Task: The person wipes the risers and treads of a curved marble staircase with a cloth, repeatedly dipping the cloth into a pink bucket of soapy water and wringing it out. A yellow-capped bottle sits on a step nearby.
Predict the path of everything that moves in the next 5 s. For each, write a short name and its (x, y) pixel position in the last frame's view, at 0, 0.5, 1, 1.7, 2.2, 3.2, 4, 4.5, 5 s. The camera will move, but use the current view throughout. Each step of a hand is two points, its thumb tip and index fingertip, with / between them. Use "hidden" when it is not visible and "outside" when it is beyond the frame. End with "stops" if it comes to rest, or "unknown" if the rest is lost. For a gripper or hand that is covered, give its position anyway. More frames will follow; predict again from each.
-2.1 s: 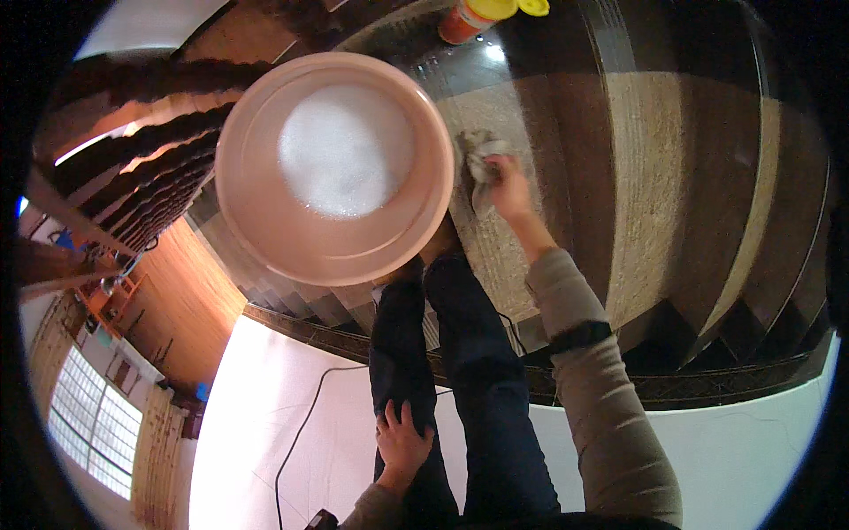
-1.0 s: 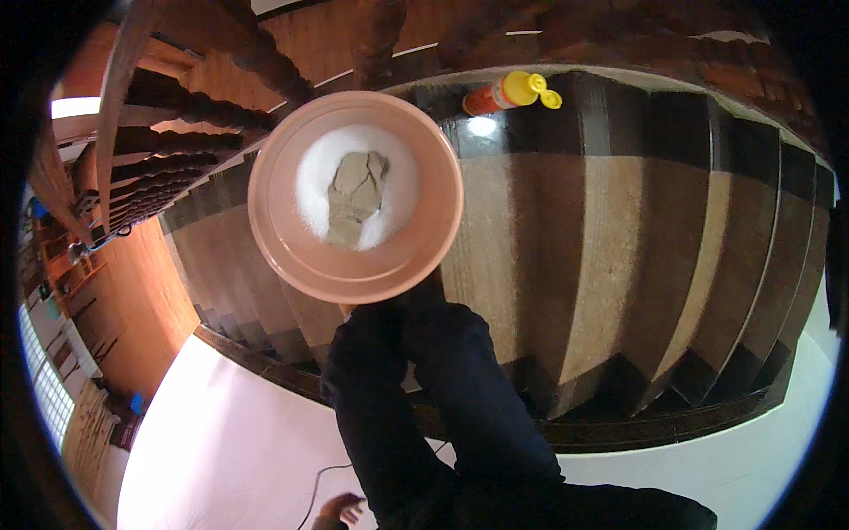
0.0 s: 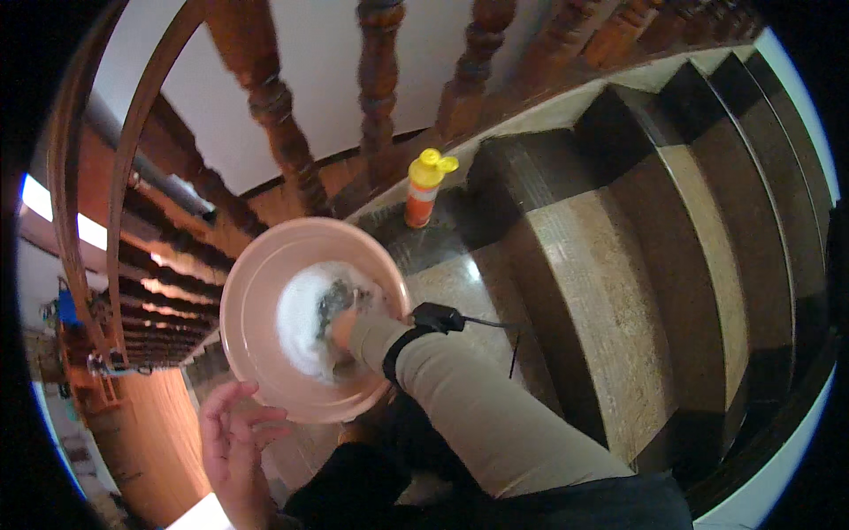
grey-beige cleaning cloth: (337, 315) (317, 340) (222, 310) (220, 344) (278, 355) (333, 321) (343, 313) (311, 316) (340, 306)
left hand: (238, 420)/(232, 384) (253, 356)/(255, 349) (213, 304)/(234, 293) (230, 348)/(218, 332) (260, 321)/(259, 312) (303, 398)/(294, 386) (328, 387)/(312, 369) (349, 392)/(336, 380) (344, 391)/(326, 377)
right hand: (349, 334)/(349, 322) (291, 340)/(300, 337) (230, 314)/(230, 313) (238, 330)/(235, 322) (264, 313)/(263, 300) (354, 314)/(346, 302) (359, 322)/(346, 310) (297, 304)/(279, 289) (354, 318)/(355, 311)

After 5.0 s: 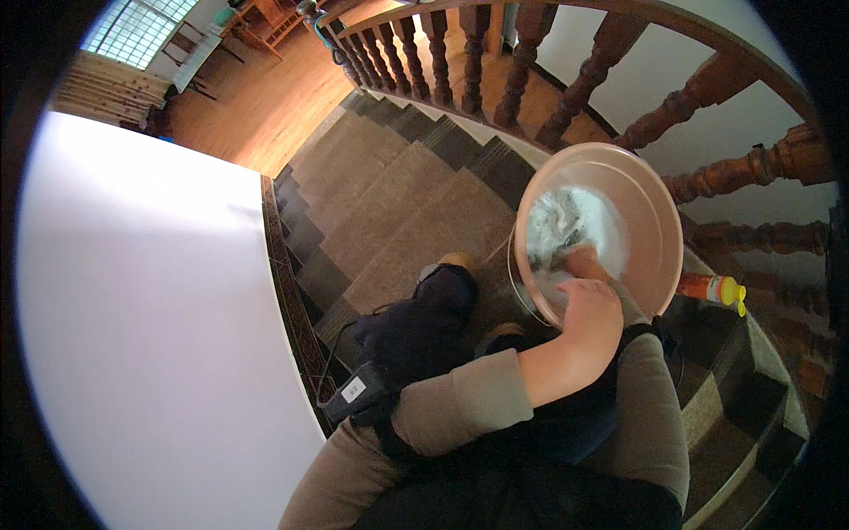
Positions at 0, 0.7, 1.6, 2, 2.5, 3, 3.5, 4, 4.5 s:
grey-beige cleaning cloth: (560, 236) (640, 251) (649, 265) (618, 249) (601, 252) (625, 235) (578, 237) (568, 243) (568, 241)
left hand: (595, 313)/(595, 290) (625, 188)/(634, 205) (665, 239)/(659, 248) (613, 273)/(612, 263) (612, 246)/(596, 251) (624, 248)/(623, 247) (591, 261)/(579, 264) (571, 262)/(560, 253) (571, 256)/(561, 242)
right hand: (567, 257)/(570, 255) (666, 264)/(661, 260) (666, 217)/(653, 211) (609, 221)/(608, 223) (621, 201)/(602, 197) (643, 200)/(638, 181) (583, 186)/(579, 194) (585, 209)/(572, 218) (590, 214)/(580, 224)

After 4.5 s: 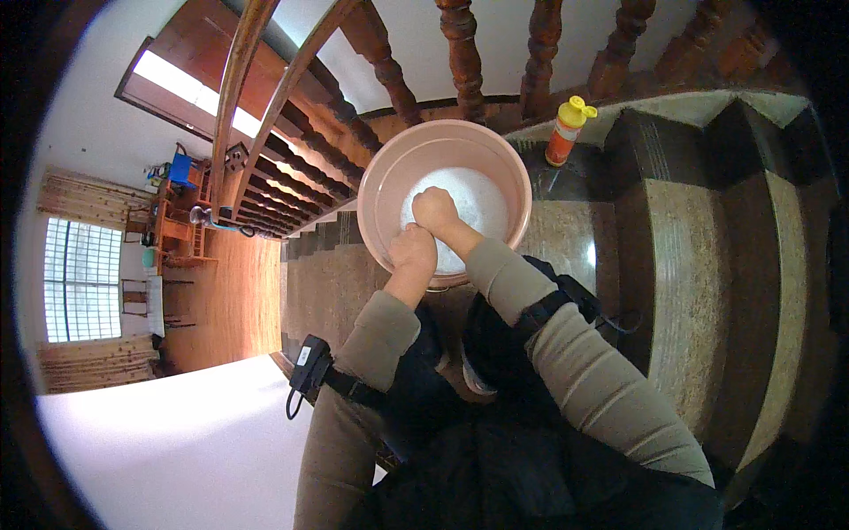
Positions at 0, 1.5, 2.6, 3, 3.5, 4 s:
grey-beige cleaning cloth: (421, 227) (398, 191) (414, 211) (388, 237) (352, 225) (336, 198)
left hand: (426, 234)/(417, 231) (358, 193)/(370, 191) (385, 186)/(391, 174) (377, 193)/(372, 175) (347, 229)/(344, 201) (281, 227)/(297, 222)
right hand: (416, 196)/(423, 207) (430, 163)/(432, 170) (374, 163)/(341, 184) (347, 179)/(344, 199) (404, 199)/(403, 195) (390, 181)/(392, 167)

